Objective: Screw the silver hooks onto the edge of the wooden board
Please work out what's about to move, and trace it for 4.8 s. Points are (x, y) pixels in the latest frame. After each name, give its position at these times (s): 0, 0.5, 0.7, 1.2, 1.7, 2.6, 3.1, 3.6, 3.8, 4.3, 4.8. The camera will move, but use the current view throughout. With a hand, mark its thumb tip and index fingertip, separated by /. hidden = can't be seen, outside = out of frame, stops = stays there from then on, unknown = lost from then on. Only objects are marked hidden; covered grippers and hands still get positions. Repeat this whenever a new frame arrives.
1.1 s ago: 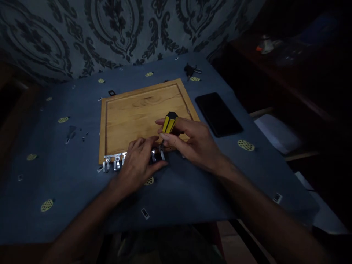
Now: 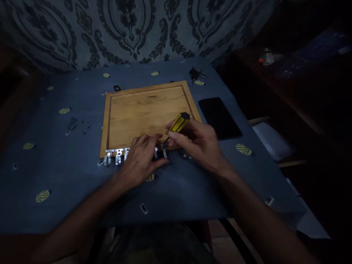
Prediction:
yellow and black screwdriver: (176, 128) (176, 129) (184, 126) (179, 128) (167, 131) (191, 131) (186, 132) (178, 133) (174, 132) (222, 114) (219, 117)
right hand: (167, 133)/(169, 135) (165, 133)/(172, 137) (172, 129)/(174, 129) (166, 132)/(172, 135) (156, 134)/(172, 144) (178, 133)/(182, 137) (173, 135)/(177, 139) (166, 139)/(171, 143) (166, 138)/(171, 144) (204, 117)/(200, 120) (202, 119)/(201, 121)

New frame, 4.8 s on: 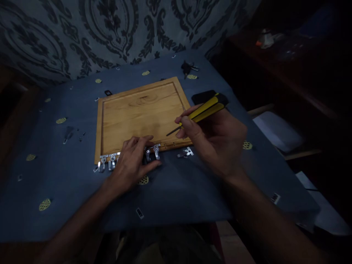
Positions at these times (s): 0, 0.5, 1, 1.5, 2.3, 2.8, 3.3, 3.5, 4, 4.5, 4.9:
yellow and black screwdriver: (198, 114) (178, 125) (174, 127) (157, 129) (159, 133) (166, 130) (176, 131) (181, 131) (246, 141) (246, 151) (241, 152)
silver hook: (187, 153) (187, 153) (187, 153) (187, 153) (187, 153) (187, 153) (187, 153) (187, 153) (187, 153) (187, 153) (180, 169)
left hand: (159, 161)/(155, 138) (153, 158)/(147, 135) (93, 156)/(86, 147) (116, 166)/(105, 149) (136, 161)/(126, 139) (68, 155)/(66, 148) (32, 173)/(37, 168) (52, 165)/(56, 159) (163, 166)/(167, 157) (179, 158)/(187, 156) (173, 176)/(178, 166)
right hand: (180, 118)/(182, 120) (165, 130)/(171, 134) (162, 132)/(164, 132) (142, 137)/(144, 137) (148, 137)/(150, 137) (150, 134)/(150, 132) unknown

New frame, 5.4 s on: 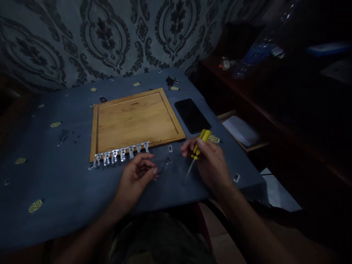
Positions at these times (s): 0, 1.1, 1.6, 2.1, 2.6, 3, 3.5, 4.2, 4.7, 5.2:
yellow and black screwdriver: (199, 147) (168, 160) (167, 161) (168, 157) (167, 160) stops
silver hook: (164, 164) (156, 161) (156, 166) (144, 157) (155, 145) stops
left hand: (159, 169)/(153, 158) (156, 176)/(144, 153) (157, 179)/(148, 150) (145, 166)/(134, 141) (154, 151)/(151, 128) (154, 152)/(152, 130) (154, 152)/(152, 131) (157, 153)/(152, 132) stops
right hand: (193, 139)/(188, 150) (150, 168)/(157, 165) (151, 171)/(156, 168) (170, 158)/(164, 153) (160, 153)/(155, 149) (160, 152)/(155, 148) (159, 151)/(153, 147) (160, 149)/(152, 144) (160, 151)/(155, 150) (160, 152)/(156, 151)

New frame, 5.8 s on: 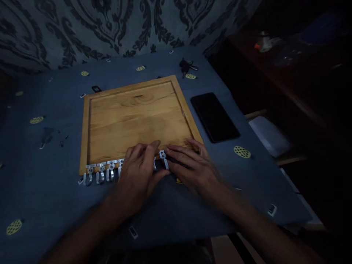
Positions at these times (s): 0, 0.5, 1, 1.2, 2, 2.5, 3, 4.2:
left hand: (169, 167)/(163, 143) (168, 167)/(163, 143) (162, 171)/(156, 138) (164, 171)/(161, 143) (163, 170)/(159, 140) (157, 171)/(158, 144) (160, 170)/(158, 144) (162, 168)/(160, 139)
right hand: (170, 169)/(164, 165) (170, 168)/(162, 166) (171, 167)/(161, 165) (171, 166)/(162, 165) (170, 166)/(162, 165) (171, 166)/(163, 165) (171, 166)/(163, 165) (178, 162)/(166, 157)

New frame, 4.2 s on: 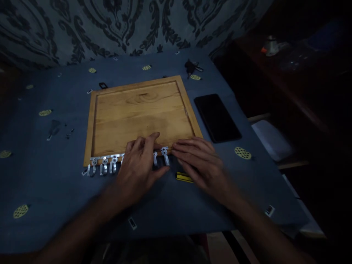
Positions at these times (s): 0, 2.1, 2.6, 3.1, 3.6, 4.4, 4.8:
small dark screw: (72, 131) hidden hidden (70, 128) (171, 140) (164, 149) (163, 148)
left hand: (163, 163)/(163, 135) (160, 157)/(167, 131) (161, 160)/(167, 143) unknown
right hand: (180, 159)/(168, 153) (77, 136)/(77, 132) (78, 138)/(77, 130) (73, 127)/(75, 129) (168, 140)/(171, 138) (164, 149)/(159, 147) (164, 151)/(157, 151)

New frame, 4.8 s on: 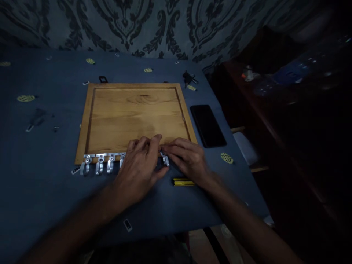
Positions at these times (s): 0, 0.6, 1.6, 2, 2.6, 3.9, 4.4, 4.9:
yellow and black screwdriver: (187, 182) (187, 182) (219, 138) (198, 135) (191, 137) (192, 136) (190, 137) (190, 138)
right hand: (165, 152)/(157, 152) (178, 177)/(176, 166) (220, 136)/(223, 125) (197, 135)/(202, 123) (184, 134)/(192, 130) (189, 133)/(191, 142) (185, 135)/(186, 145) (185, 136)/(187, 145)

